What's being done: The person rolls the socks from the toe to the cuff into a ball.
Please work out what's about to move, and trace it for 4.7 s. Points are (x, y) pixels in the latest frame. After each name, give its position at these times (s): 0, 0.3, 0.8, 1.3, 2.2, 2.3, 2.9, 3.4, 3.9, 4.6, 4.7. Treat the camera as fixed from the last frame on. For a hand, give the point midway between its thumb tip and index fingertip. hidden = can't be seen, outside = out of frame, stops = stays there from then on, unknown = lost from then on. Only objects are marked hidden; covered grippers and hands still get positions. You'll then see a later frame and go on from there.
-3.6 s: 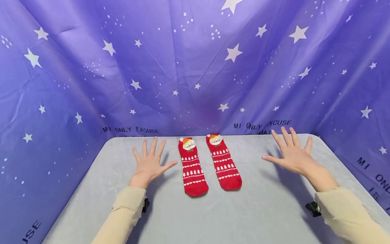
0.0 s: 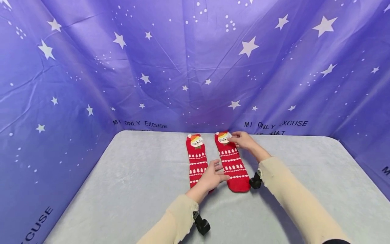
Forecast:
red Christmas sock: (232, 163) (232, 162) (227, 159) (212, 158) (199, 163) stops
red Christmas sock: (198, 163) (198, 163) (198, 163) (198, 163) hidden hidden hidden hidden hidden (200, 187) (199, 187)
left hand: (228, 169) (228, 167) (224, 166) (206, 166) (192, 171) (191, 171) (192, 173) (199, 180) (202, 190) (199, 188) (198, 187)
right hand: (233, 137) (233, 137) (229, 133) (214, 132) (205, 139) (206, 140) (210, 149) (211, 168) (214, 190) stops

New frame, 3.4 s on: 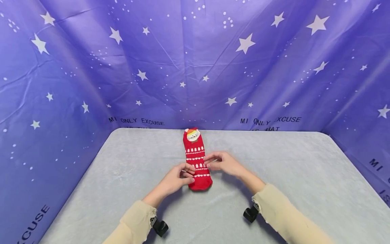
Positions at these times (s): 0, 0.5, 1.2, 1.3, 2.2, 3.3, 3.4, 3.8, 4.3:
red Christmas sock: hidden hidden (199, 181) (199, 180) (199, 177) (199, 176) (199, 175) (196, 173) (195, 174)
left hand: (197, 176) (200, 185) (197, 184) (196, 183) (193, 176) (193, 182) (193, 181) (189, 177) (187, 174)
right hand: (208, 164) (212, 185) (212, 184) (212, 183) (211, 175) (211, 180) (211, 179) (209, 175) (207, 174)

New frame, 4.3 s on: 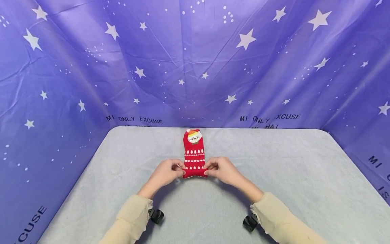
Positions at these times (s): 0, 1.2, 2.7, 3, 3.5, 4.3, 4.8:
red Christmas sock: (194, 174) (196, 171) (194, 168) (195, 170) (195, 169) stops

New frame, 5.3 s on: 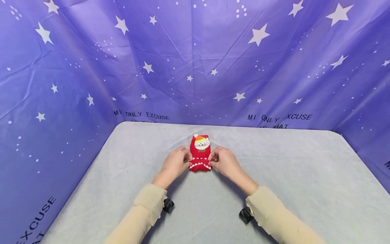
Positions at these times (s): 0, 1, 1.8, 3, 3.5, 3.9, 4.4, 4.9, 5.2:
red Christmas sock: (200, 165) (199, 160) (200, 165) (200, 161) (200, 162) (200, 160) (201, 158) (202, 154) (204, 155)
left hand: (192, 163) (194, 163) (192, 167) (194, 163) (193, 163) (193, 160) (195, 155) (197, 157) (204, 156)
right hand: (213, 162) (212, 162) (214, 166) (210, 163) (210, 162) (212, 158) (211, 152) stops

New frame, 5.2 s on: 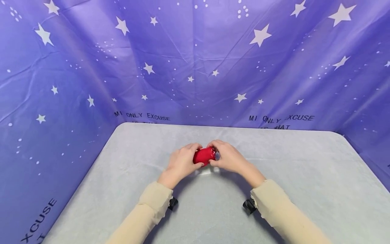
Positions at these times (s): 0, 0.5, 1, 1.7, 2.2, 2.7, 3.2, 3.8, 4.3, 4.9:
red Christmas sock: (205, 156) (214, 158) (218, 159) (215, 159) (216, 159) (216, 159) (218, 163) (224, 169) (220, 168) (226, 174)
red Christmas sock: (205, 156) (214, 159) (217, 160) (214, 159) (216, 159) (216, 160) (216, 163) (222, 170) (219, 168) (224, 175)
left hand: (205, 157) (217, 156) (219, 155) (214, 160) (216, 160) (216, 158) (217, 162) (223, 168) (223, 163) (230, 172)
right hand: (212, 155) (227, 153) (233, 158) (225, 159) (224, 160) (222, 163) (227, 157) (232, 156) (226, 162) (235, 157)

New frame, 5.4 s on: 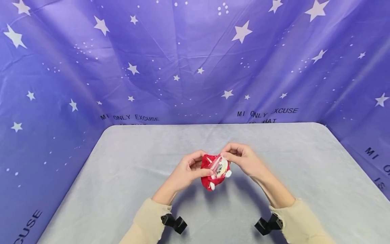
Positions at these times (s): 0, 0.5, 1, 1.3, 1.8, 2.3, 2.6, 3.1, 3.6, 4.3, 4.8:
red Christmas sock: (215, 171) (214, 168) (206, 163) (206, 161) (213, 170) (210, 165) (205, 160) (198, 154) (201, 156) (208, 162) (209, 169)
red Christmas sock: (214, 171) (213, 169) (205, 164) (205, 162) (212, 171) (209, 166) (205, 162) (198, 156) (201, 158) (207, 163) (209, 170)
left hand: (217, 168) (218, 164) (209, 157) (208, 157) (212, 166) (209, 159) (205, 154) (197, 147) (201, 146) (209, 155) (212, 164)
right hand: (224, 157) (223, 154) (219, 161) (219, 158) (225, 152) (222, 154) (218, 161) (213, 172) (215, 162) (224, 152) (220, 160)

